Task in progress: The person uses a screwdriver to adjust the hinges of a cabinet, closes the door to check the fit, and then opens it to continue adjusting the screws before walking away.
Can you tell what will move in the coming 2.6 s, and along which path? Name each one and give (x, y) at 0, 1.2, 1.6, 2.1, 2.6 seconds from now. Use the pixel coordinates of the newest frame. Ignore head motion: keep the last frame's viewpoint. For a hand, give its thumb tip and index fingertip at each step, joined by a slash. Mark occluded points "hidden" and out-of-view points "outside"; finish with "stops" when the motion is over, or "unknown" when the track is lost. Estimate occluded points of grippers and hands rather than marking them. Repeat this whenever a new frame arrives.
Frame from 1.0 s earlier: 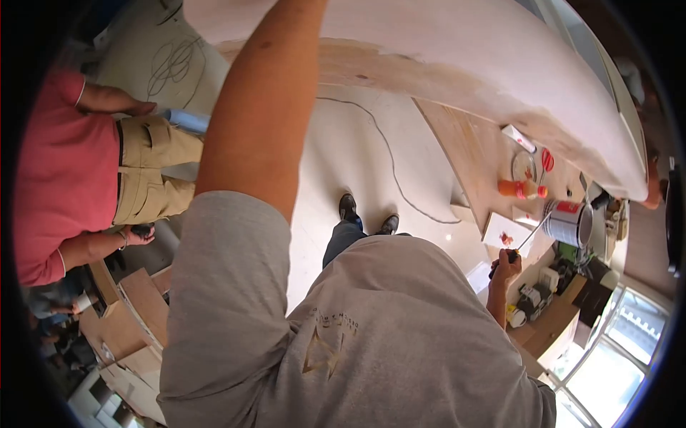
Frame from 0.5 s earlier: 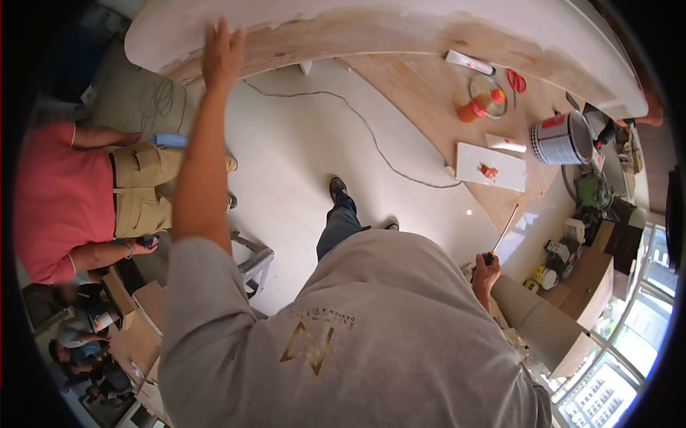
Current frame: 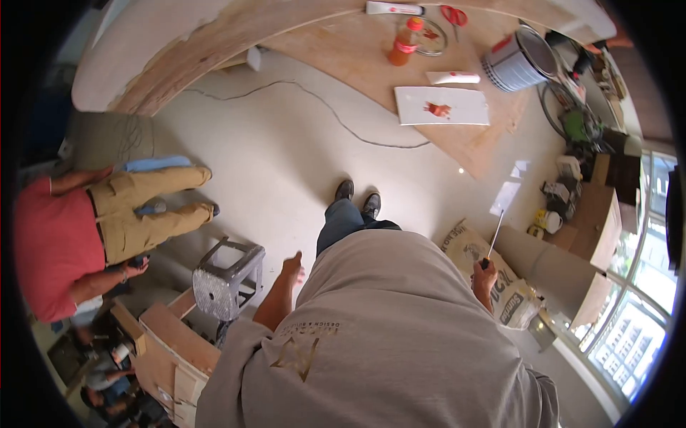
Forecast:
long screwdriver with black handle: (493, 242) (500, 221) (526, 198) (548, 178) (570, 167)
left hand: (301, 250)/(301, 262) (465, 211)/(448, 212) (521, 175)/(506, 171) (559, 130)/(547, 129) (555, 116)/(545, 114)
right hand: (477, 263)/(479, 264) (500, 244)/(497, 243) (524, 216)/(522, 216) (548, 198)/(543, 199) (571, 170)/(567, 170)

